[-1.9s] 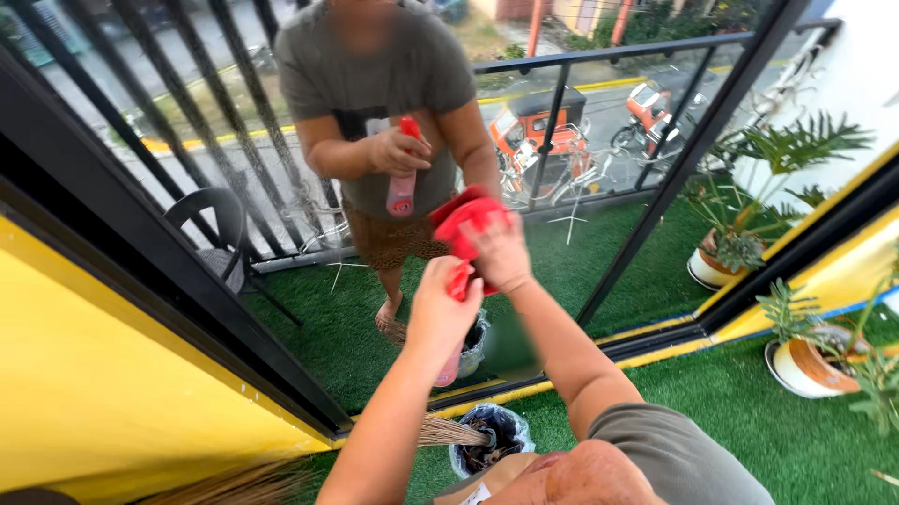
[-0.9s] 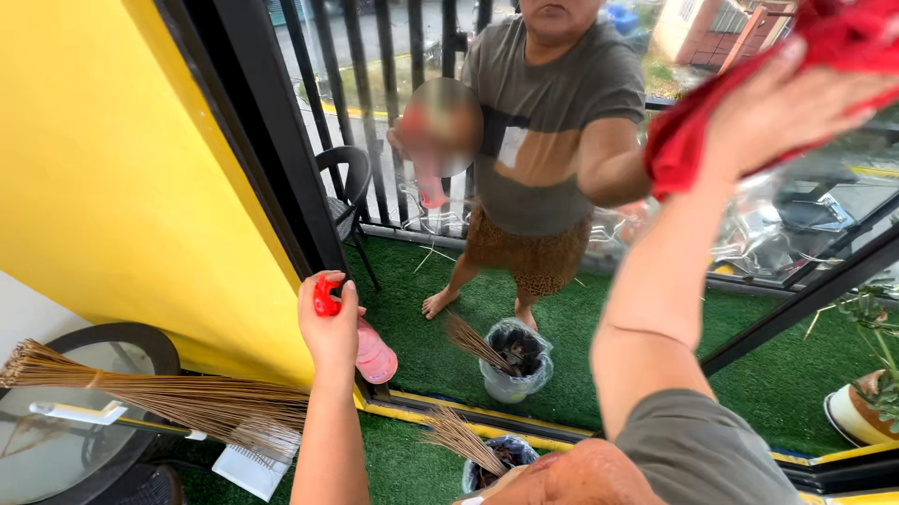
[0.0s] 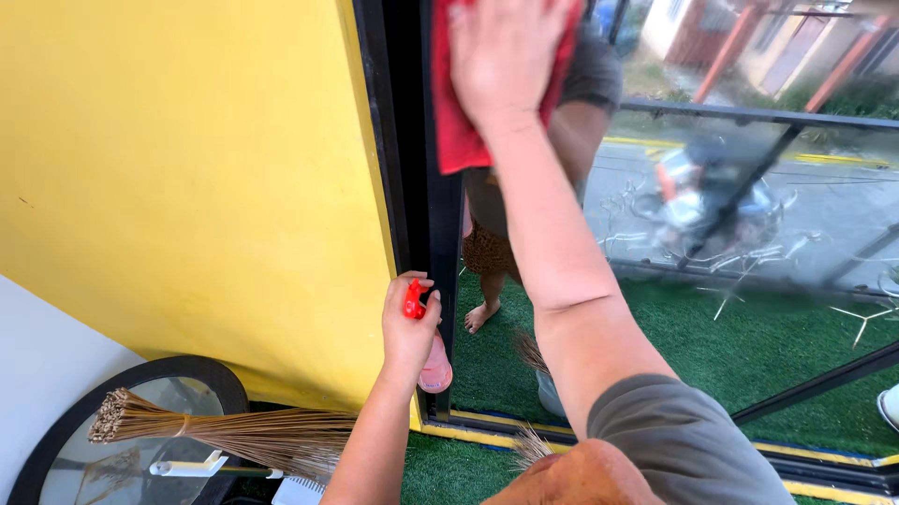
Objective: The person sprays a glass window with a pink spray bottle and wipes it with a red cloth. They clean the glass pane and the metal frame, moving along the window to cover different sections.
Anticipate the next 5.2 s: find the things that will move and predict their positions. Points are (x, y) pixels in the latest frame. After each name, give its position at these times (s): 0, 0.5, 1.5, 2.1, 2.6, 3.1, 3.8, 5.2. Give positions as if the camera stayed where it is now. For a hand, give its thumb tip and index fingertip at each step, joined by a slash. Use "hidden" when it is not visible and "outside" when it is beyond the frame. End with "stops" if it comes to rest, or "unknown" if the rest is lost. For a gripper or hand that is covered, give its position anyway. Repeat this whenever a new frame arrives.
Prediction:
pink spray bottle with red trigger: (428, 345) (427, 327) (557, 343) (652, 333) (604, 332) (553, 333) (610, 373) (813, 401)
red cloth: (494, 77) (467, 110) (549, 212) (574, 117) outside (872, 239) outside (879, 342)
left hand: (435, 292)/(426, 283) (434, 283)/(425, 275) (577, 307)/(576, 295) (676, 300)/(677, 282) (631, 300)/(630, 288) (583, 306)/(586, 292) (643, 349)/(645, 337) (849, 376)/(856, 363)
right hand: (461, 21)/(482, 4) (433, 123)/(425, 95) (539, 233)/(536, 198) (591, 146)/(582, 101) outside (864, 229)/outside outside (875, 333)/(895, 319)

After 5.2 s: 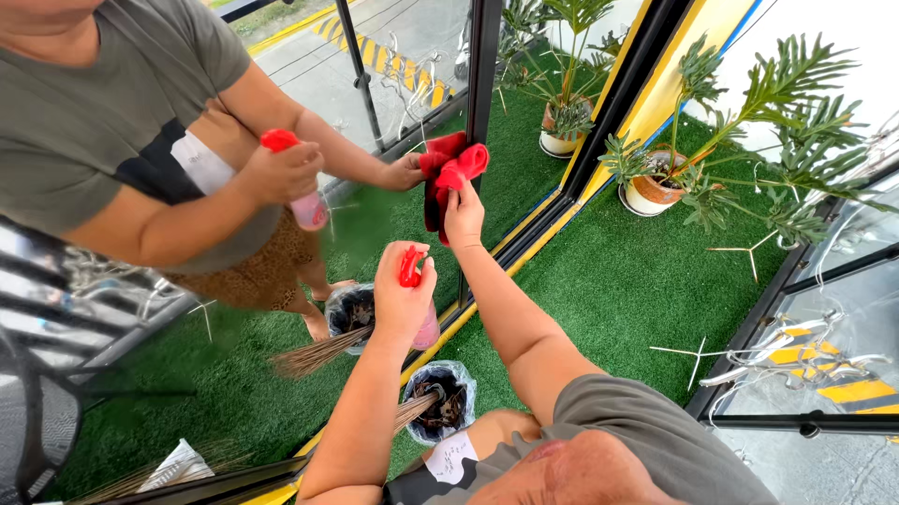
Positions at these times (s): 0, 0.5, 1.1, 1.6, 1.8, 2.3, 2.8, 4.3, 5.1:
pink spray bottle with red trigger: (421, 309) (428, 300) (456, 269) (524, 199) (543, 203) (549, 219) (485, 255) (521, 225) (545, 187)
red cloth: (457, 182) (468, 170) (472, 178) (570, 219) (585, 228) (618, 197) (490, 67) (556, 118) (560, 58)
left hand: (429, 264)/(423, 252) (438, 252)/(431, 241) (459, 222)/(453, 211) (533, 195)/(523, 197) (548, 204)/(538, 198) (554, 221)/(544, 216) (491, 234)/(488, 230) (522, 209)/(520, 199) (549, 177)/(548, 166)
right hand: (450, 178)/(452, 157) (472, 153)/(472, 136) (475, 176)/(472, 167) (600, 209)/(583, 202) (620, 220)/(603, 209) (650, 197)/(632, 182) (477, 93)/(490, 59) (565, 90)/(568, 93) (542, 70)/(562, 47)

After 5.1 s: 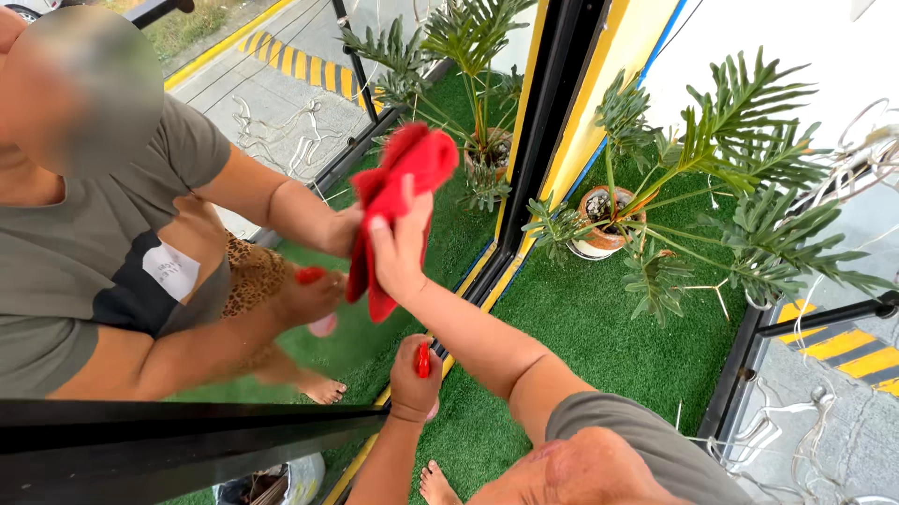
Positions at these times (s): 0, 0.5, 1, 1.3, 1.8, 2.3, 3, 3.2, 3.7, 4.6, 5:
pink spray bottle with red trigger: (426, 375) (461, 321) (493, 311) (497, 291) (477, 333) (462, 354) (454, 369) (449, 384) (453, 375) (436, 401) (417, 449)
red cloth: (405, 203) (482, 172) (529, 127) (530, 69) (498, 241) (491, 227) (490, 269) (487, 283) (494, 268) (474, 281) (482, 253)
left hand: (432, 353)/(427, 338) (458, 296)/(452, 286) (488, 286)/(484, 276) (495, 275)/(491, 261) (476, 320)/(473, 308) (463, 341)/(462, 331) (454, 364)/(455, 353) (450, 378)/(449, 367) (454, 369)/(454, 360) (440, 393)/(438, 381) (425, 438)/(423, 425)
right hand: (379, 228)/(405, 186) (489, 139)/(500, 123) (525, 114)/(539, 100) (514, 83)/(526, 61) (510, 219)/(499, 217) (477, 234)/(484, 225) (504, 241)/(504, 236) (495, 274)/(484, 274) (505, 260)/(504, 255) (458, 285)/(450, 281) (484, 246)/(469, 243)

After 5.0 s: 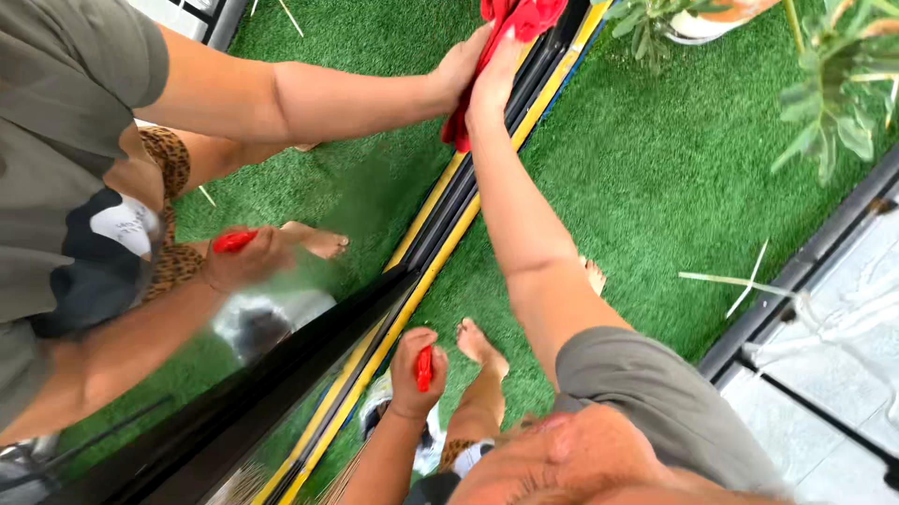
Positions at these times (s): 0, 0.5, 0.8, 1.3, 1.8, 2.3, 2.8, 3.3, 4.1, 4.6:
pink spray bottle with red trigger: (426, 369) (368, 417) (349, 451) (419, 424) (385, 454) (320, 480) (363, 430) (389, 382) (416, 340) (410, 340)
red cloth: (508, 49) (441, 154) (412, 218) (553, 253) (535, 306) (367, 217) (254, 305) (380, 263) (484, 127) (415, 262)
left hand: (436, 351)/(430, 339) (369, 396)/(360, 390) (350, 423)/(335, 425) (432, 419)/(413, 413) (391, 448)/(382, 442) (318, 453)/(305, 454) (357, 411)/(347, 408) (379, 365)/(371, 360) (405, 331)/(399, 326) (403, 335)/(396, 329)
right hand: (512, 36)/(485, 29) (444, 157)/(432, 124) (409, 204)/(414, 186) (563, 247)/(583, 222) (553, 300)/(570, 276) (351, 222)/(357, 198) (330, 263)/(336, 218) (368, 277)/(381, 243) (480, 134)/(484, 117) (473, 196)/(453, 194)

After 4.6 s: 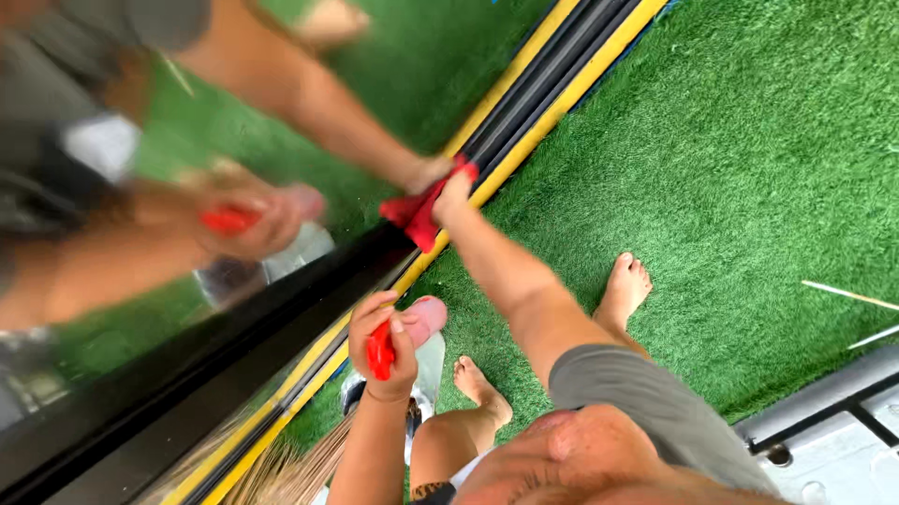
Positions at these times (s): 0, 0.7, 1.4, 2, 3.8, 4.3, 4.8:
pink spray bottle with red trigger: (406, 332) outside outside hidden hidden hidden outside
red cloth: (438, 203) (94, 187) outside hidden hidden hidden hidden
left hand: (396, 323)/(387, 312) outside outside unknown
right hand: (535, 120)/(506, 114) (200, 258)/(234, 164) unknown

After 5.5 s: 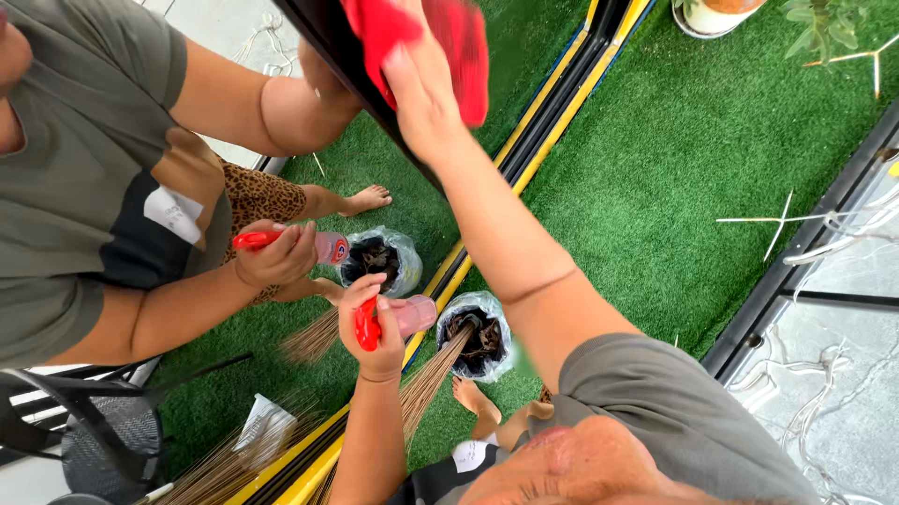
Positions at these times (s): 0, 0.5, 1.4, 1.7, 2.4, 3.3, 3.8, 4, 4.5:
pink spray bottle with red trigger: (398, 318) (410, 304) (447, 293) (454, 301) (445, 309) (454, 300) (445, 304) (441, 305) (411, 348)
red cloth: (428, 49) (501, 71) (446, 127) (471, 181) (475, 223) (468, 255) (470, 208) (459, 164) (428, 96)
left hand: (384, 299)/(375, 289) (392, 285)/(383, 273) (436, 278)/(429, 269) (445, 287)/(441, 278) (437, 299)/(434, 290) (445, 294)/(442, 287) (436, 297)/(433, 290) (431, 297)/(427, 289) (398, 329)/(392, 320)
right hand: (399, 64)/(391, 23) (497, 55)/(490, 45) (461, 161)/(465, 136) (467, 185)/(462, 173) (466, 222)/(471, 213) (469, 246)/(456, 240) (478, 217)/(466, 207) (451, 177)/(451, 159) (414, 129)/(422, 99)

